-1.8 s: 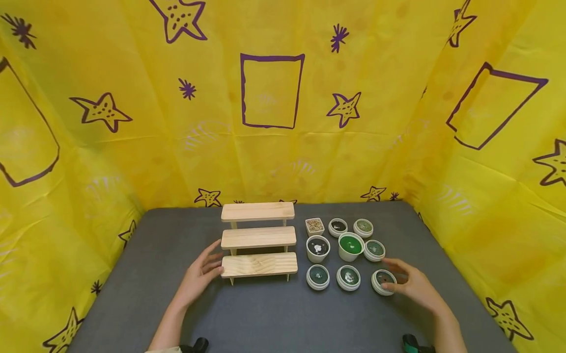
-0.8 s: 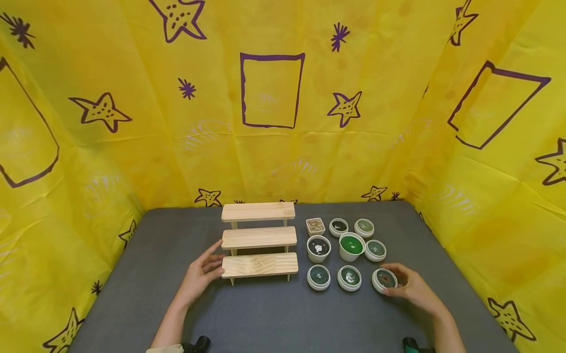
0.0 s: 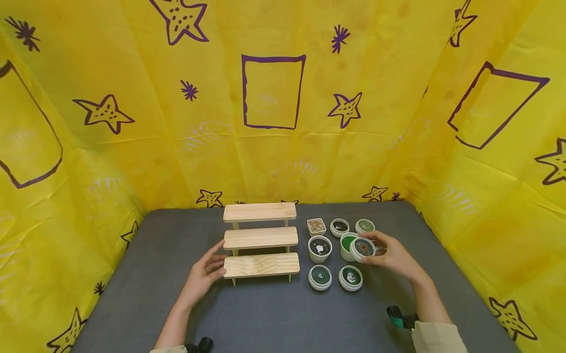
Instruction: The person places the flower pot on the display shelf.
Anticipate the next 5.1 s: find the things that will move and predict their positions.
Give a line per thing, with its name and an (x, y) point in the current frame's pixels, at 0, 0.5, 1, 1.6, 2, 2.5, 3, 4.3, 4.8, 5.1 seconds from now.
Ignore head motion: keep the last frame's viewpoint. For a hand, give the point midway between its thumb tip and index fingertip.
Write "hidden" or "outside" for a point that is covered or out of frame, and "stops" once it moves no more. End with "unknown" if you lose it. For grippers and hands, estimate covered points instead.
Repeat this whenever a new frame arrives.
round white pot with dark teal and brown inside: (363, 249) (328, 223) (300, 207) (260, 201) (243, 205) (238, 207) stops
right hand: (358, 250) (323, 224) (292, 207) (251, 201) (235, 205) (229, 206) (229, 205) (258, 196) (292, 206) (312, 218)

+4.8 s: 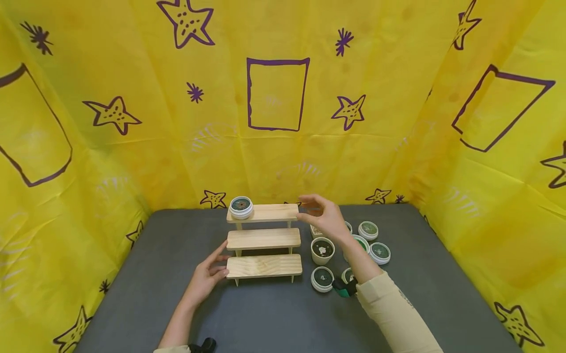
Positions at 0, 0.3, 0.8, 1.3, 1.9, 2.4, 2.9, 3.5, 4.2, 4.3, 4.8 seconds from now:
round white pot with glossy teal inside: (351, 279) (351, 279) (351, 279) (351, 279) (353, 279) (353, 280) (354, 277) (343, 260) (316, 222) (312, 218) (295, 207)
right hand: (295, 207) (315, 219) (335, 245) (347, 263) (352, 279) (351, 281) (351, 279) (341, 261) (313, 223) (309, 218) (291, 206)

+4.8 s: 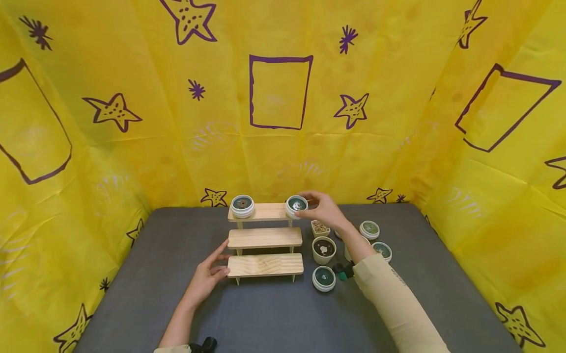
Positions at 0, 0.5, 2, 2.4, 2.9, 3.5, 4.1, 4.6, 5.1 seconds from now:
round white pot with glossy teal inside: (297, 206) (277, 204) (270, 203) stops
right hand: (293, 206) (273, 203) (267, 201) (279, 200) (299, 206) (318, 237) (324, 267) (325, 277) (324, 279)

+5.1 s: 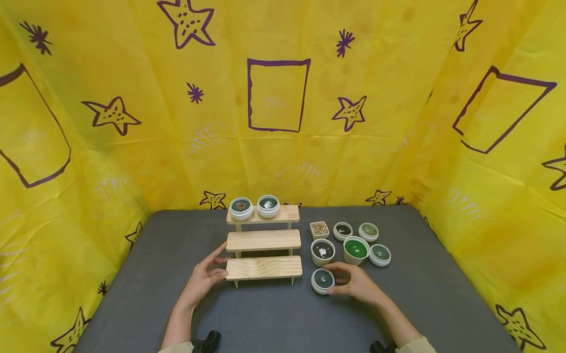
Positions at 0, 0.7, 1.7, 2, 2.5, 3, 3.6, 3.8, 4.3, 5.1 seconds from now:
round white pot with dark teal inside: (323, 280) (323, 281) (320, 265) (313, 248) (306, 215) (295, 208) (291, 206) stops
right hand: (323, 281) (318, 283) (315, 267) (309, 249) (301, 215) (290, 207) (287, 204) (287, 204) (286, 204) (307, 210)

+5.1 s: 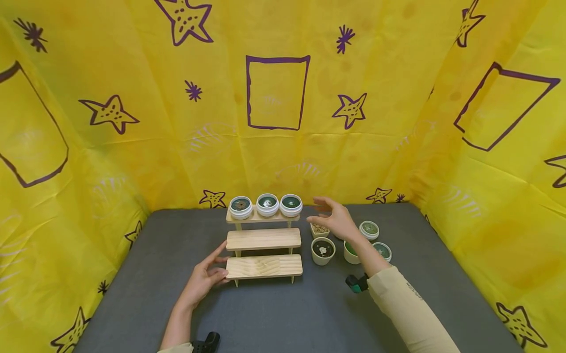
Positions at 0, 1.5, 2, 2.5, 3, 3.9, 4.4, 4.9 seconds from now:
round white pot with pale blue-green inside: (381, 252) (381, 252) (381, 252) (380, 253) (379, 253) (386, 241) (375, 231) (355, 227)
right hand: (307, 208) (377, 235) (382, 246) (379, 252) (377, 253) (385, 240) (375, 229) (354, 226)

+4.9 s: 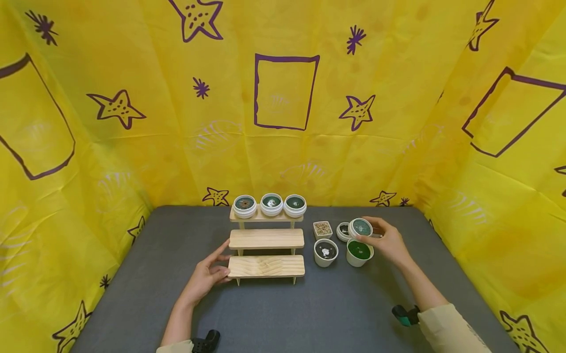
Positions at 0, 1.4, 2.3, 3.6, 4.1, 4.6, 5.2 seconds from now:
round white pot with pale blue-green inside: (361, 229) (281, 239) (254, 235) (242, 233) stops
right hand: (358, 228) (275, 240) (247, 236) (237, 234) (240, 234) (262, 238) (310, 239)

